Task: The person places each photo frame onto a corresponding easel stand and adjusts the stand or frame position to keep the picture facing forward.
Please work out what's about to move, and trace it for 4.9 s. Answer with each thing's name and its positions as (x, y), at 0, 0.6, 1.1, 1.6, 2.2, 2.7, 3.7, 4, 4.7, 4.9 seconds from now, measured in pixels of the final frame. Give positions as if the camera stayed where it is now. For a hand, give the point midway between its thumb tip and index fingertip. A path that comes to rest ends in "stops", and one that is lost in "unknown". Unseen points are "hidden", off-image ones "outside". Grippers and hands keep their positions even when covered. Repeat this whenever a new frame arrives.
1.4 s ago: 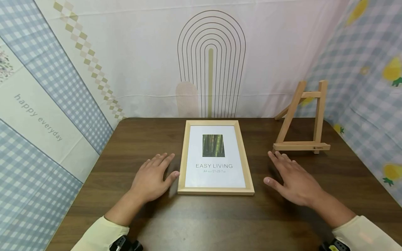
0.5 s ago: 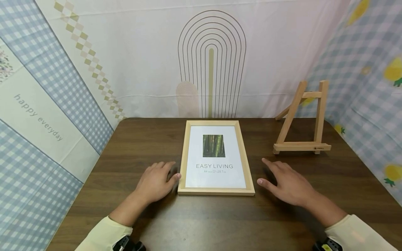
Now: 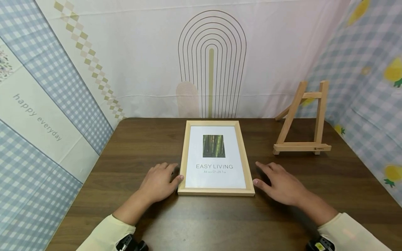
light wooden photo frame with forest print: (214, 154) (214, 154) (214, 154) (215, 154) (214, 152) (215, 152) (215, 153) (215, 148) (216, 140) (217, 139)
left hand: (182, 171) (184, 173) (184, 173) (185, 172) (184, 169) (185, 166) (185, 167) (185, 164) (184, 159) (184, 159)
right hand: (256, 171) (252, 173) (249, 174) (248, 174) (250, 171) (251, 168) (251, 168) (252, 166) (253, 160) (253, 159)

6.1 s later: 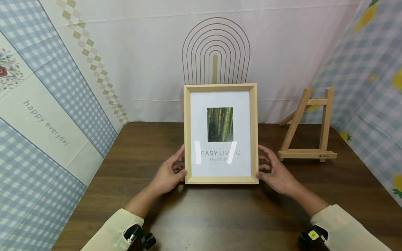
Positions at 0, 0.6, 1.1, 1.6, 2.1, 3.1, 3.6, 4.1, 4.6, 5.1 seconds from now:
light wooden photo frame with forest print: (220, 136) (223, 133) (223, 131) (224, 128) (224, 128) (230, 123) (233, 121) (235, 120) (238, 118) (238, 118)
left hand: (187, 158) (189, 156) (189, 154) (189, 151) (188, 151) (195, 147) (197, 145) (199, 143) (201, 141) (201, 141)
right hand: (258, 159) (260, 156) (260, 154) (261, 152) (262, 153) (267, 149) (271, 146) (273, 145) stops

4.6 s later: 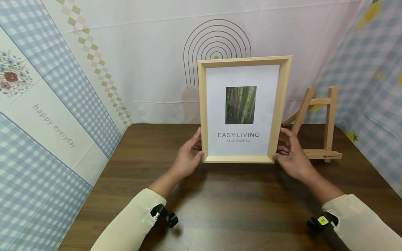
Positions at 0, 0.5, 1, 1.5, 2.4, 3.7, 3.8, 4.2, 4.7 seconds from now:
light wooden photo frame with forest print: (240, 116) (240, 116) (241, 116) (244, 115) (248, 114) (253, 112) stops
left hand: (204, 140) (204, 140) (205, 140) (207, 139) (210, 137) (215, 136) stops
right hand: (278, 141) (278, 141) (280, 141) (282, 140) (287, 139) (292, 138) stops

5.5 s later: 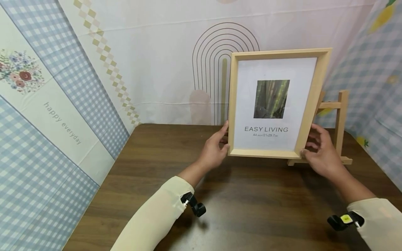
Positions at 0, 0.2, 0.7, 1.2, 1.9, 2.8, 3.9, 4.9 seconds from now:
light wooden photo frame with forest print: (269, 110) (270, 110) (270, 110) (273, 110) (274, 104) (278, 104) (282, 105) (286, 105)
left hand: (230, 133) (230, 133) (230, 132) (232, 132) (236, 127) (240, 127) (242, 128) (246, 128)
right hand: (309, 137) (309, 137) (309, 137) (311, 137) (312, 129) (316, 128) (320, 130) (324, 130)

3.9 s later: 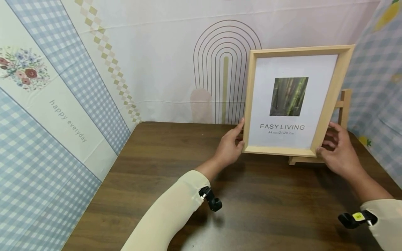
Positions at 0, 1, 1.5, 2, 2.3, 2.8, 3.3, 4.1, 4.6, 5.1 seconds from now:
light wooden photo frame with forest print: (286, 107) (290, 107) (293, 108) (296, 108) (296, 108) (297, 108) (297, 108) (299, 108) (302, 108) (304, 107)
left hand: (245, 130) (248, 130) (250, 131) (253, 131) (254, 131) (255, 130) (254, 130) (256, 131) (258, 131) (260, 132)
right hand: (325, 134) (328, 134) (331, 135) (333, 134) (333, 134) (335, 134) (336, 134) (338, 134) (341, 134) (343, 134)

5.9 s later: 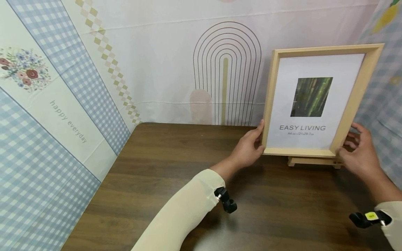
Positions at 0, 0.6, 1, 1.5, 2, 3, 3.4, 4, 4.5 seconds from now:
light wooden photo frame with forest print: (308, 108) (310, 109) (310, 109) (313, 109) (316, 110) stops
left hand: (264, 133) (266, 133) (267, 133) (269, 133) (272, 134) stops
right hand: (347, 134) (349, 135) (349, 135) (352, 135) (356, 136) stops

